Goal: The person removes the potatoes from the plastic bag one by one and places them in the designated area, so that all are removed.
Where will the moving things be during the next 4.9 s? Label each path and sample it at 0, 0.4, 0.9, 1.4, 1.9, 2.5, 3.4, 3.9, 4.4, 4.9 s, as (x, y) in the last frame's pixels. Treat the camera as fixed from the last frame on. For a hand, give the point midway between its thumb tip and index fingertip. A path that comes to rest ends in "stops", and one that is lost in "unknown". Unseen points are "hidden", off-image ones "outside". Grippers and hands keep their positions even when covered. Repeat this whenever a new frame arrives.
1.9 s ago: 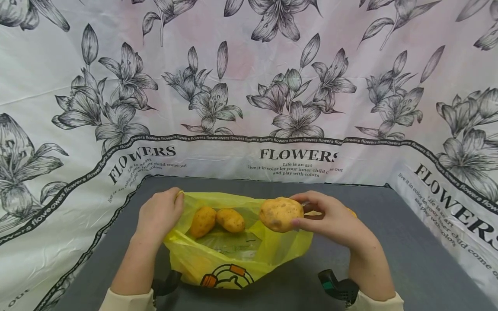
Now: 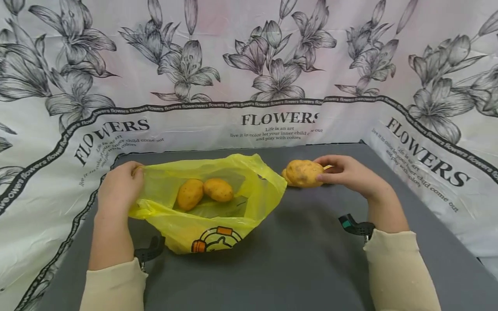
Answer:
rounded speckled potato: (305, 174) (304, 182) (307, 194) (302, 195) stops
right hand: (317, 172) (314, 183) (314, 192) (310, 193) (309, 190) (308, 191) (311, 181) (307, 173) (303, 176) (293, 186)

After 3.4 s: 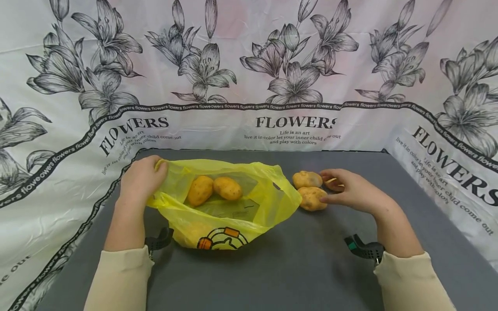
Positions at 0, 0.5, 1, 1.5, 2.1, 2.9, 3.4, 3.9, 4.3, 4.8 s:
smooth oval potato: (191, 233) (191, 233) (191, 233) (191, 233) (191, 233) (191, 233) (191, 233) (191, 233) (194, 236) (201, 229)
right hand: (321, 186) (317, 176) (311, 179) (299, 188) (272, 192) (225, 197) (216, 213) (210, 227) (209, 234) (213, 224)

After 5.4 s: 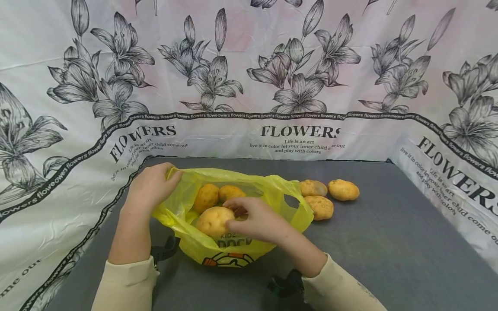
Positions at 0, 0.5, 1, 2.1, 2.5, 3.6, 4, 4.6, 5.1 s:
smooth oval potato: (216, 222) (224, 209) (236, 198) (280, 176) (300, 172) (339, 177) (343, 182) (350, 193) (352, 202)
right hand: (228, 215) (238, 201) (254, 191) (300, 170) (319, 167) (355, 173) (359, 177) (365, 190) (368, 198)

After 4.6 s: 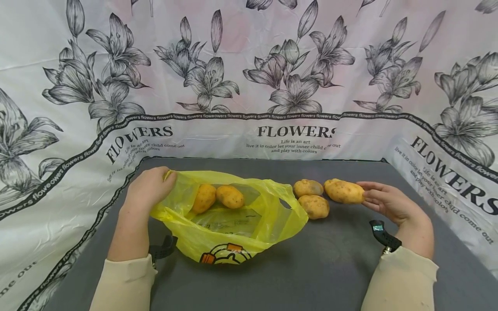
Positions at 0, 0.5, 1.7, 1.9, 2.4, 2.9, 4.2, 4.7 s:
smooth oval potato: (345, 192) (346, 201) (344, 207) stops
right hand: (360, 189) (363, 196) (357, 201) (357, 201) (362, 198) (366, 188) (320, 169) (303, 171)

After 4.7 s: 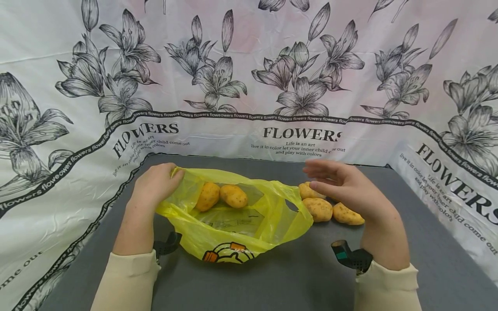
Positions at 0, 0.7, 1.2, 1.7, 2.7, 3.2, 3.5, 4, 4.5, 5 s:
right hand: (311, 173) (287, 180) (273, 187) (254, 198) (242, 200) (247, 194) (249, 192) (246, 198) stops

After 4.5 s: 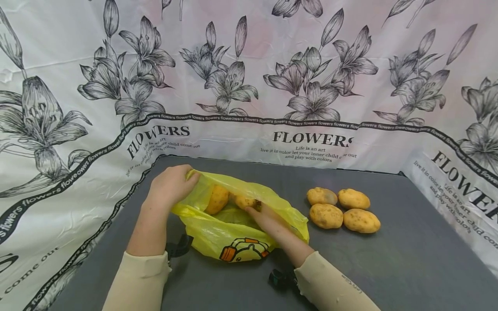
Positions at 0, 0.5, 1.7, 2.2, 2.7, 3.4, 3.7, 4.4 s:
oval potato with dark spots: (244, 201) (244, 201) (232, 198) (236, 196) (242, 196) (259, 194) (266, 195) (295, 205)
right hand: (255, 202) (255, 202) (243, 198) (248, 195) (255, 195) (274, 193) (280, 193) (309, 205)

